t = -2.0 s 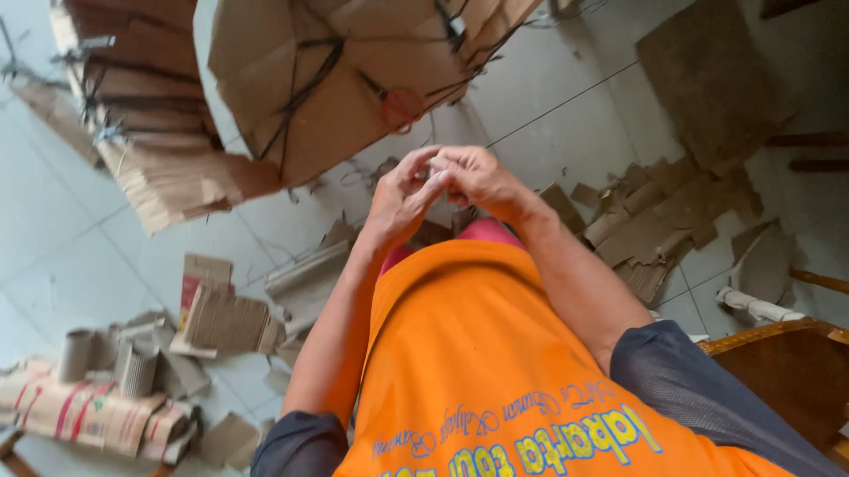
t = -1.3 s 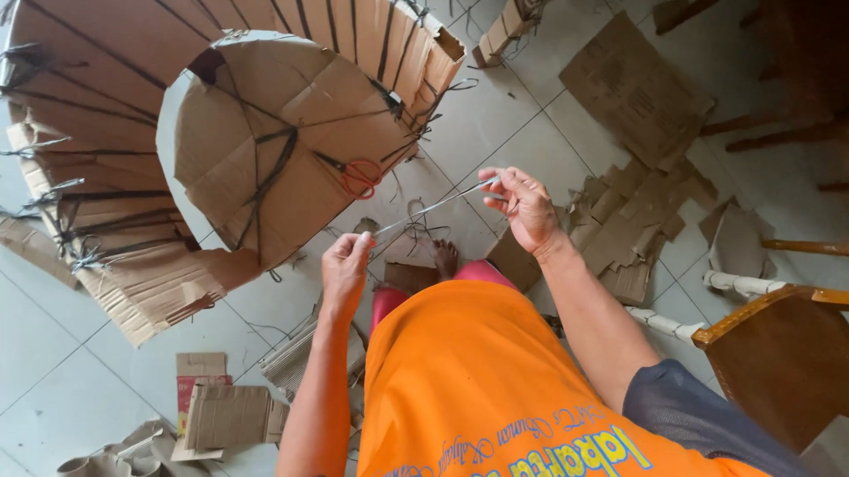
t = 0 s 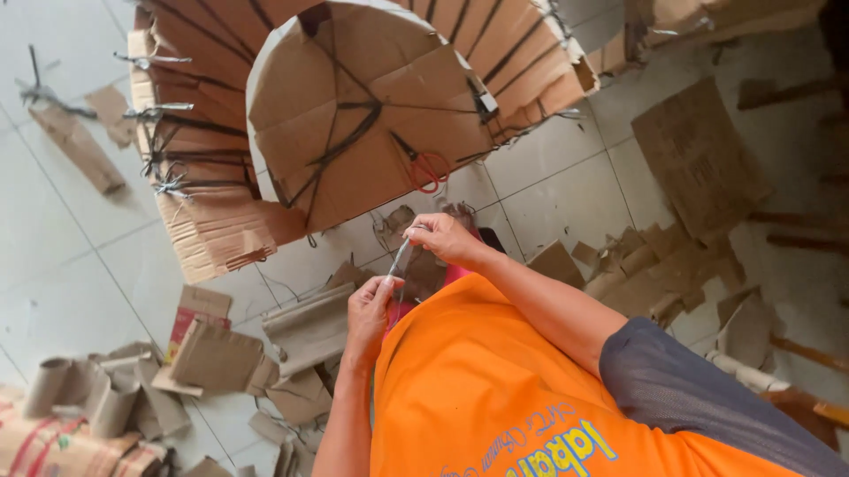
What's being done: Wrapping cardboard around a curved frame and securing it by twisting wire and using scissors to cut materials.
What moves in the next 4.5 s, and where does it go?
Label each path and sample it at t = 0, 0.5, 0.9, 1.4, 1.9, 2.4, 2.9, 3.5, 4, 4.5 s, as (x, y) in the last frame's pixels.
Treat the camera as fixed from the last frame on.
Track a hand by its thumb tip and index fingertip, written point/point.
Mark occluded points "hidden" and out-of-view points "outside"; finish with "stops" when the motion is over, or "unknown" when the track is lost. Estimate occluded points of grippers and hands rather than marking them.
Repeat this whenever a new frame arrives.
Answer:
short piece of grey plastic twine: (399, 257) (407, 246) (425, 234) (448, 203) (543, 170) (707, 41) outside outside outside outside
red-handled scissors: (421, 164) (415, 160) (415, 160) (457, 182) (614, 161) (778, 81) outside outside outside outside
left hand: (390, 280)/(402, 283) (405, 265)/(417, 265) (432, 253)/(445, 252) (454, 226)/(465, 228) (544, 194)/(552, 204) (706, 64)/(706, 78) outside outside outside outside
right hand: (406, 234)/(405, 238) (429, 161)/(431, 146) (418, 153)/(425, 152) (480, 193)/(477, 187) (618, 172)/(616, 183) (784, 94)/(776, 113) outside outside outside outside

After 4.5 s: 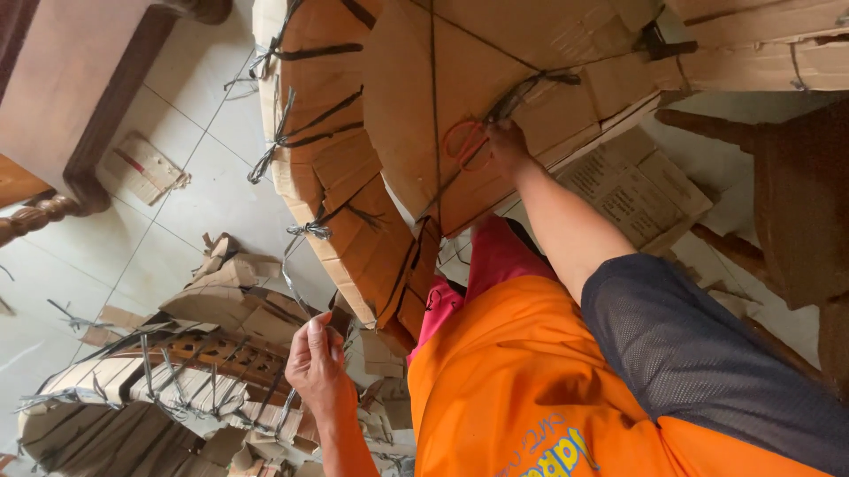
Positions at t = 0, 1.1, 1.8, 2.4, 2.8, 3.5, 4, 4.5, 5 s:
short piece of grey plastic twine: (295, 291) (357, 329) (370, 239) (383, 235) (394, 225) (354, 296) (331, 324) (340, 302) (352, 311)
left hand: (314, 325)/(330, 319) (339, 318)/(349, 316) (353, 234)/(372, 234) (353, 232)/(362, 218) (363, 213)/(371, 206) (303, 277)/(317, 282) (309, 297)/(326, 304) (336, 309)/(328, 294) (374, 311)/(379, 304)
right hand: (491, 127)/(490, 132) (455, 202)/(458, 203) (415, 202)/(423, 209) (423, 203)/(426, 211) (423, 187)/(423, 194) (395, 247)/(386, 237) (342, 303)/(322, 294) (332, 262)/(336, 270) (331, 306)/(340, 313)

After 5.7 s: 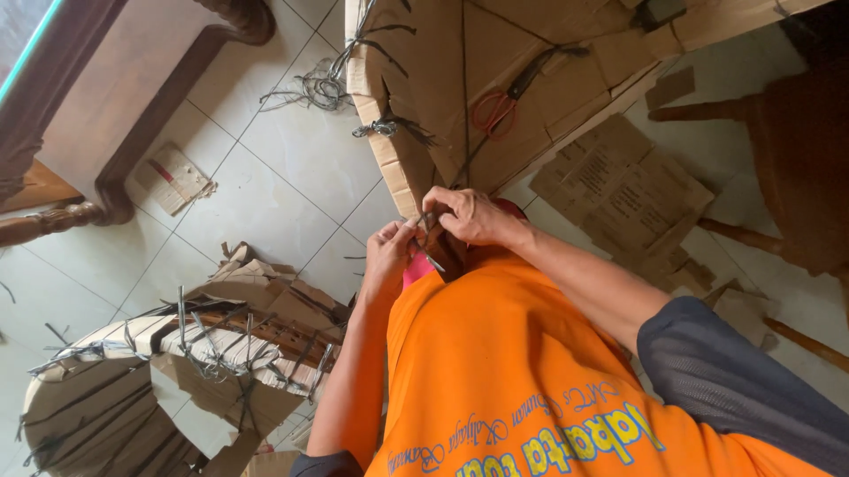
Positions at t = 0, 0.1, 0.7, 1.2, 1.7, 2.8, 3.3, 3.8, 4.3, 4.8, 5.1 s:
short piece of grey plastic twine: (423, 238) (423, 240) (426, 230) (426, 236) (428, 253) (411, 215) (402, 209) (399, 207) (411, 193) (420, 197) (418, 200)
left hand: (415, 219)/(421, 234) (417, 217)/(424, 232) (419, 198)/(428, 209) (418, 208)/(426, 223) (411, 224)/(421, 235) (399, 207)/(409, 212) (397, 207)/(406, 217) (401, 203)/(408, 215) (393, 198)/(403, 207) (394, 220)/(394, 220) (398, 231)/(399, 231)
right hand: (441, 218)/(425, 212) (444, 217)/(428, 210) (437, 216)/(422, 204) (460, 183)/(442, 175) (445, 184)/(443, 186) (427, 209)/(423, 206) (414, 207)/(395, 198) (399, 197)/(402, 201) (414, 189)/(416, 197) (452, 168)/(450, 175) (450, 172)/(449, 176)

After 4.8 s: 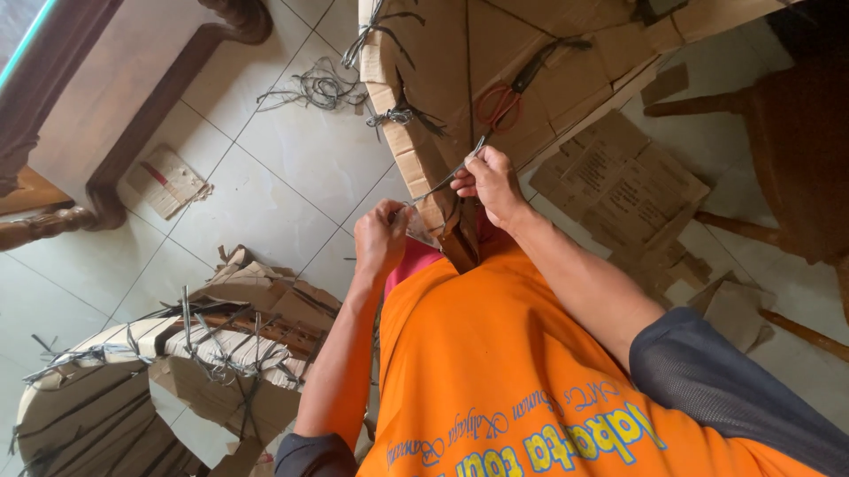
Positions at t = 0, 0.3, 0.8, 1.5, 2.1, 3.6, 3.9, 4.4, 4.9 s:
short piece of grey plastic twine: (435, 188) (435, 190) (427, 194) (433, 184) (424, 184) (410, 177) (410, 178) (406, 208) (408, 219)
left hand: (409, 212)/(408, 212) (415, 223)/(414, 223) (380, 195)/(378, 200) (414, 184)/(423, 174) (415, 181)/(421, 180) (407, 172)/(410, 169) (407, 177)/(411, 180) (406, 185)/(404, 194) (418, 203)/(420, 205)
right hand: (467, 158)/(465, 165) (468, 161)/(467, 165) (468, 163)/(466, 168) (448, 167)/(447, 173) (431, 177)/(430, 169) (429, 167)/(431, 166) (423, 160)/(425, 162) (413, 233)/(415, 230) (403, 254)/(402, 254)

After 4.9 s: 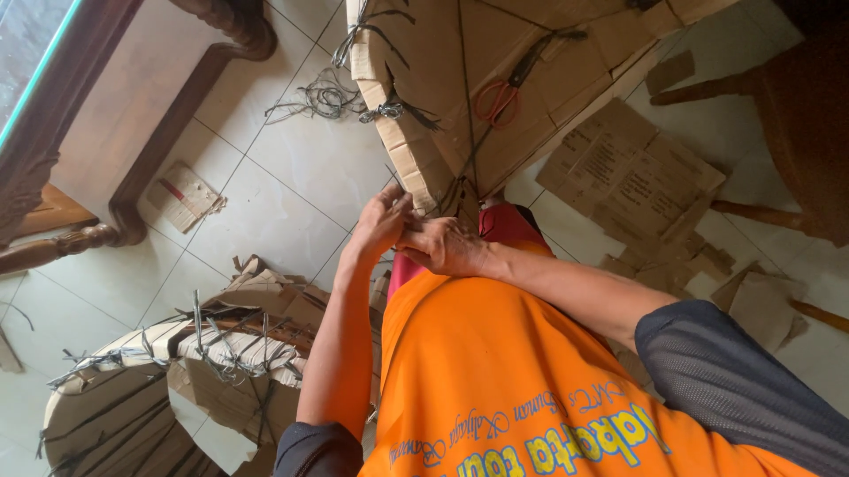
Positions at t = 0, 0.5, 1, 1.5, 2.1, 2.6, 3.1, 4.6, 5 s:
short piece of grey plastic twine: (405, 212) (408, 200) (413, 183) (430, 198) (426, 209) (423, 212) (420, 210) (417, 206) (423, 200)
left hand: (413, 195)/(416, 198) (404, 181)/(412, 182) (415, 184)/(418, 192) (417, 207)/(414, 200) (415, 221)/(418, 218) (427, 219)/(426, 223) (421, 211)/(421, 212) (418, 206)/(413, 196) (421, 205)/(423, 204)
right hand: (401, 246)/(400, 246) (407, 238)/(408, 238) (423, 197)/(416, 194) (440, 186)/(438, 192) (446, 193)/(442, 197) (432, 228)/(442, 233) (437, 230)/(441, 230) (427, 207)/(426, 205) (427, 196)/(420, 193)

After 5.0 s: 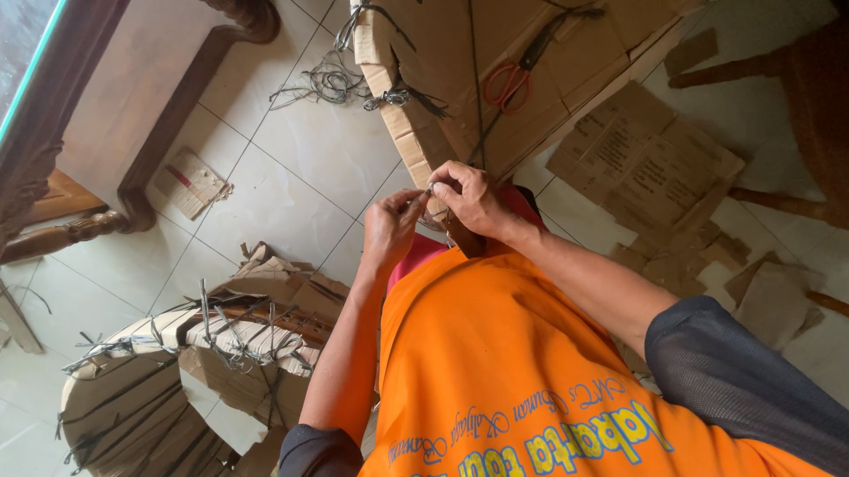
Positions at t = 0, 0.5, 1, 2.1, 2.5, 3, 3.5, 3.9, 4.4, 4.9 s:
short piece of grey plastic twine: (430, 191) (421, 190) (412, 181) (428, 171) (432, 158) (422, 164) (424, 173) (425, 183) stops
left hand: (428, 196)/(431, 194) (418, 182)/(424, 187) (416, 196)/(411, 203) (401, 173)/(402, 179) (437, 174)/(435, 174) (440, 181)/(441, 181) (430, 180)/(438, 187) (431, 197)/(431, 188) (420, 189)/(425, 190) (428, 194)/(428, 194)
right hand: (434, 186)/(428, 183) (432, 193)/(424, 180) (425, 173)/(433, 186) (454, 140)/(448, 153) (447, 139)/(442, 148) (411, 147)/(414, 156) (437, 184)/(428, 174) (437, 183)/(440, 187) (428, 183)/(430, 193) (428, 175)/(433, 184)

